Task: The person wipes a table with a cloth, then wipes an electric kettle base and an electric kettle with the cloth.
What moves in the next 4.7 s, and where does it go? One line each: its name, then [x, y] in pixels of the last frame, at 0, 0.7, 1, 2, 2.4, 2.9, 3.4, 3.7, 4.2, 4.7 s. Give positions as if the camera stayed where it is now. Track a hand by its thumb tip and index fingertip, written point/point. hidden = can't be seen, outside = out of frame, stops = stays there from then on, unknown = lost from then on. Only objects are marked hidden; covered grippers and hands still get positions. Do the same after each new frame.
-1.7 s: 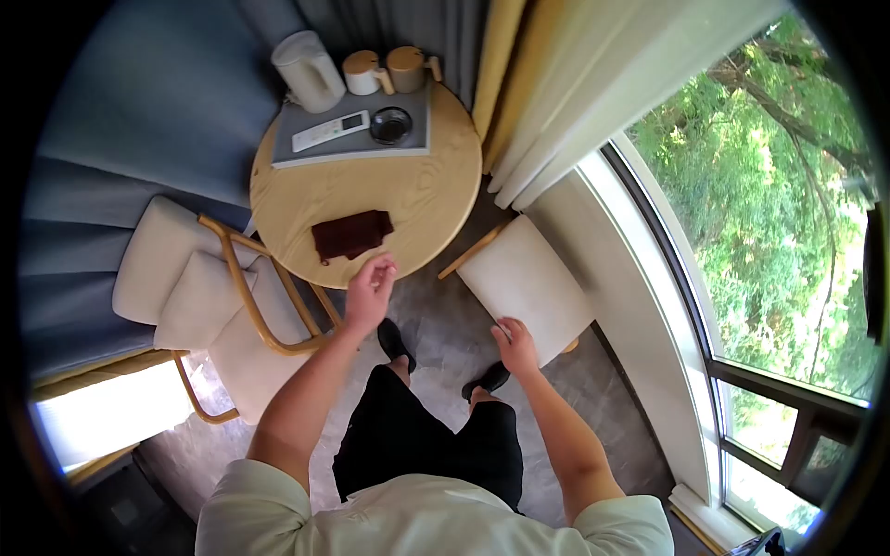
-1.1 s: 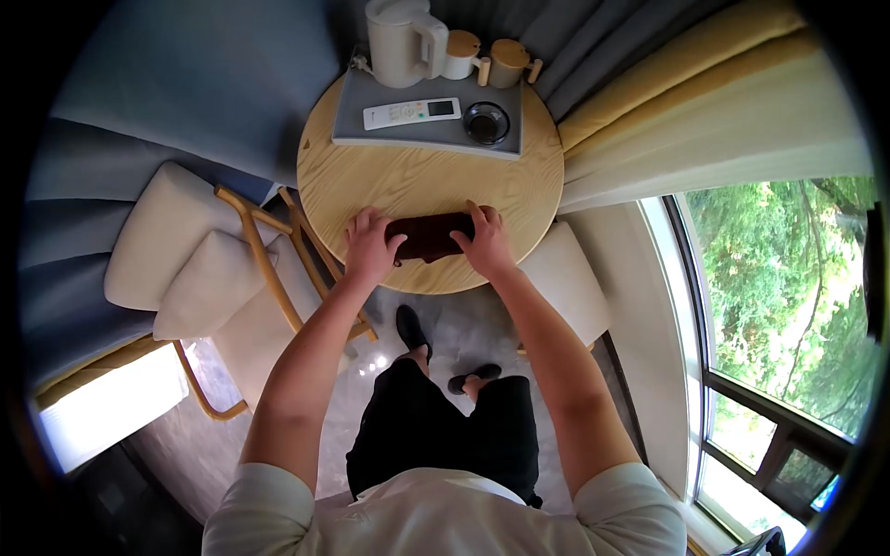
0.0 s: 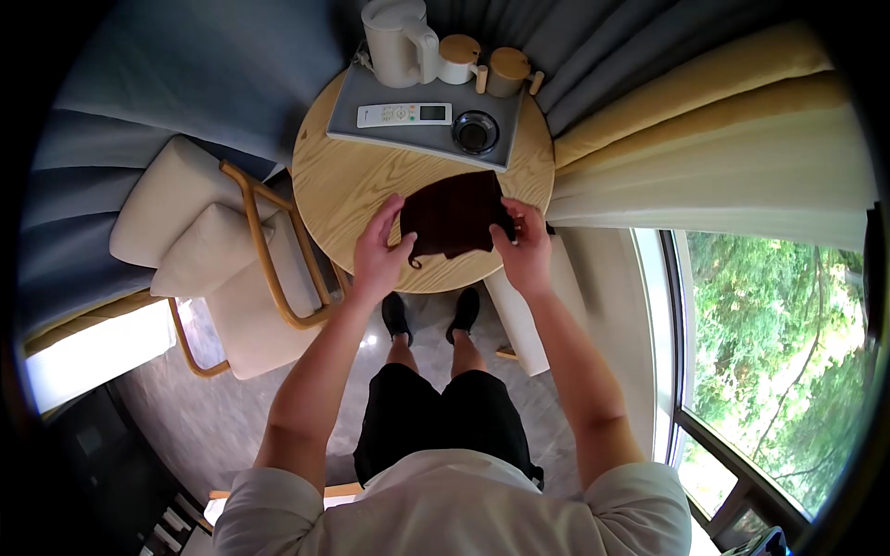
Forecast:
dark brown cloth: [453, 215] [451, 242] [456, 251] [468, 250] [475, 245] [518, 202] [498, 228] [472, 256] [505, 225] [534, 176]
left hand: [413, 237]/[403, 203] [452, 265]/[446, 232] [458, 278]/[451, 245] [408, 266]/[369, 253] [433, 255]/[424, 223] stops
right hand: [490, 230]/[500, 203] [458, 268]/[455, 233] [462, 280]/[460, 247] [438, 279]/[439, 231] [445, 267]/[448, 222] [492, 213]/[503, 172] [469, 238]/[486, 199] [444, 275]/[449, 236] [481, 238]/[484, 197] [522, 169]/[530, 143]

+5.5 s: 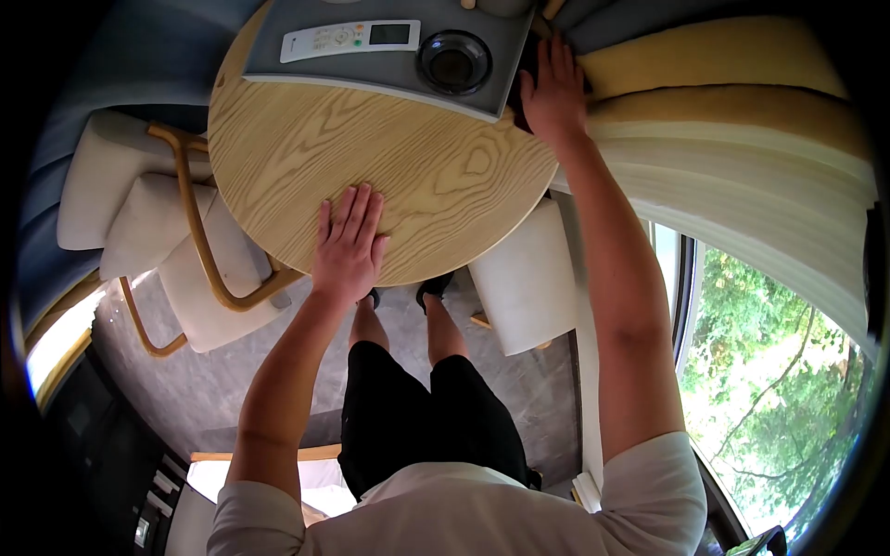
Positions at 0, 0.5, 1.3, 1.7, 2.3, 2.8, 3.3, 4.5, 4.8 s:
dark brown cloth: [544, 92] [523, 147] [436, 243] [434, 213] [425, 151] [426, 154] [391, 214] [351, 137] [351, 131]
left hand: [380, 237]/[376, 195] [381, 237]/[375, 194] [383, 235]/[376, 193] [384, 236]/[377, 194] [386, 236]/[377, 194] [317, 225]/[305, 176] unknown
right hand: [520, 71]/[543, 40] [497, 140]/[526, 102] [401, 256]/[421, 210] [399, 210]/[403, 167] [388, 149]/[405, 102] [393, 162]/[402, 118] [365, 223]/[371, 179] [329, 142]/[329, 104] [330, 135]/[331, 96]

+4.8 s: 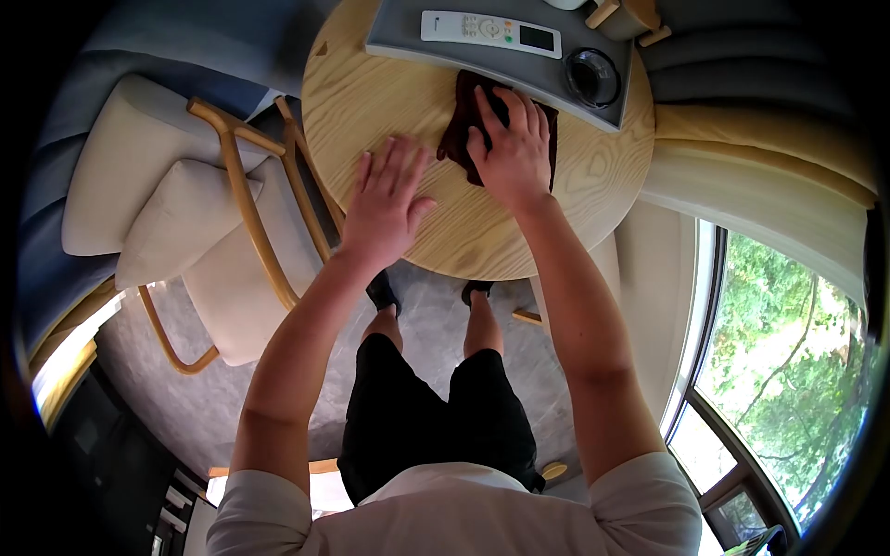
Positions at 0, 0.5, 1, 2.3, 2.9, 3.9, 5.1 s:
dark brown cloth: [501, 129] [492, 145] [433, 241] [436, 114] [430, 114] [373, 227] [342, 91]
left hand: [426, 195]/[421, 148] [360, 166]/[354, 124] [362, 168]/[357, 125] [361, 169]/[358, 123] [361, 166]/[351, 117] [310, 144]/[309, 125] [306, 140]/[305, 129]
right hand: [474, 130]/[480, 91] [466, 147]/[473, 107] [407, 250]/[410, 208] [400, 123]/[414, 75] [397, 125]/[412, 75] [351, 240]/[340, 203] [314, 89]/[318, 51]

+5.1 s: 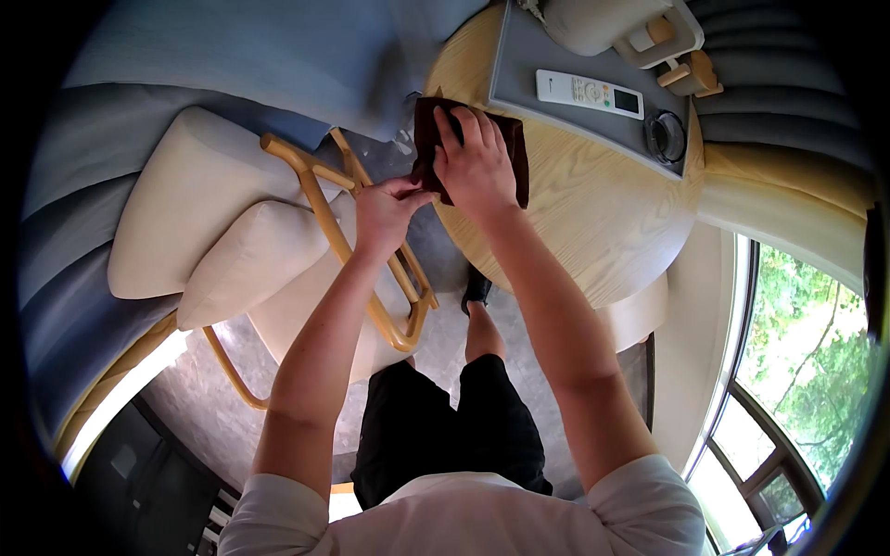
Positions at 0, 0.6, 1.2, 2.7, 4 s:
dark brown cloth: [470, 153] [464, 143] [522, 249] [554, 231] [553, 229]
white electric kettle: [598, 22] [598, 22] [598, 22] [598, 22] outside
left hand: [428, 194]/[422, 183] [429, 196]/[425, 183] [471, 221]/[443, 185] [542, 215]/[533, 172] [674, 32]/[656, 34]
right hand: [439, 148]/[441, 110] [441, 138]/[449, 101] [511, 262]/[523, 223] [621, 218]/[624, 202] [670, 71]/[672, 44]

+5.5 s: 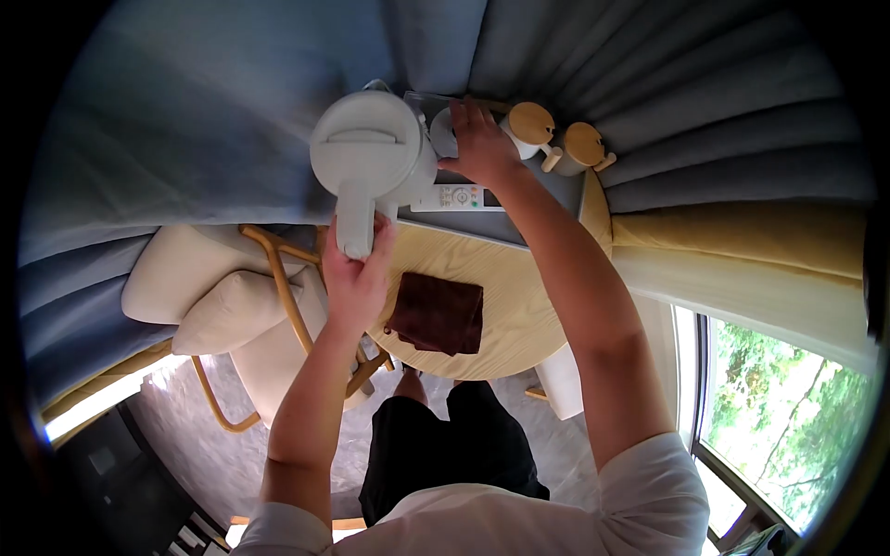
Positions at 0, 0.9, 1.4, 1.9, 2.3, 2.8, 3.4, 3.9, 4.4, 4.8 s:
white electric kettle: [373, 156] [346, 258] [338, 270] [350, 274] [392, 273] [352, 278] [336, 278] [342, 275] [340, 270] [340, 268]
round white kettle base with plug: [456, 132] [451, 133] [449, 142] [473, 223] [537, 295] [483, 324] [524, 325] [515, 322] stops
left hand: [387, 226]/[377, 220] [354, 313]/[347, 307] [346, 324]/[340, 318] [349, 337]/[343, 329] [376, 346]/[371, 337] [352, 343]/[345, 333] [339, 334]/[334, 329] [345, 330]/[340, 325] [344, 325]/[338, 320] [345, 332]/[331, 316]
right hand: [443, 163]/[457, 101] [439, 167]/[445, 103] [439, 174]/[446, 109] [453, 248]/[476, 173] [503, 306]/[550, 238] [460, 335]/[490, 275] [498, 333]/[534, 289] [489, 330]/[529, 287] [429, 345]/[447, 298] [418, 333]/[418, 296]

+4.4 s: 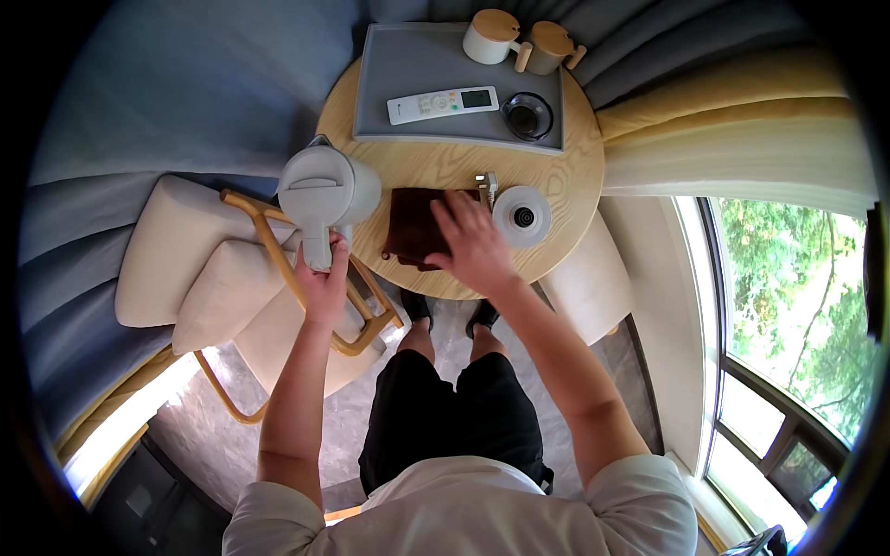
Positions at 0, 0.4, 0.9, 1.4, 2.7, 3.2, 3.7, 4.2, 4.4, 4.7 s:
dark brown cloth: [430, 228] [436, 226] [529, 243] [573, 233] [552, 205] [556, 218] [557, 246] [556, 217] [552, 205] [553, 209]
left hand: [340, 245]/[333, 241] [342, 256]/[325, 241] [426, 284]/[407, 260] [530, 249]/[515, 193] [518, 247]/[511, 206] stops
right hand: [434, 256]/[445, 199] [421, 250]/[415, 207] [543, 233]/[537, 215] [574, 232]/[577, 214] [555, 222]/[533, 198] [557, 237]/[538, 212] [553, 267]/[540, 240] [557, 232]/[539, 208] [554, 217]/[535, 195] [554, 225]/[536, 202]

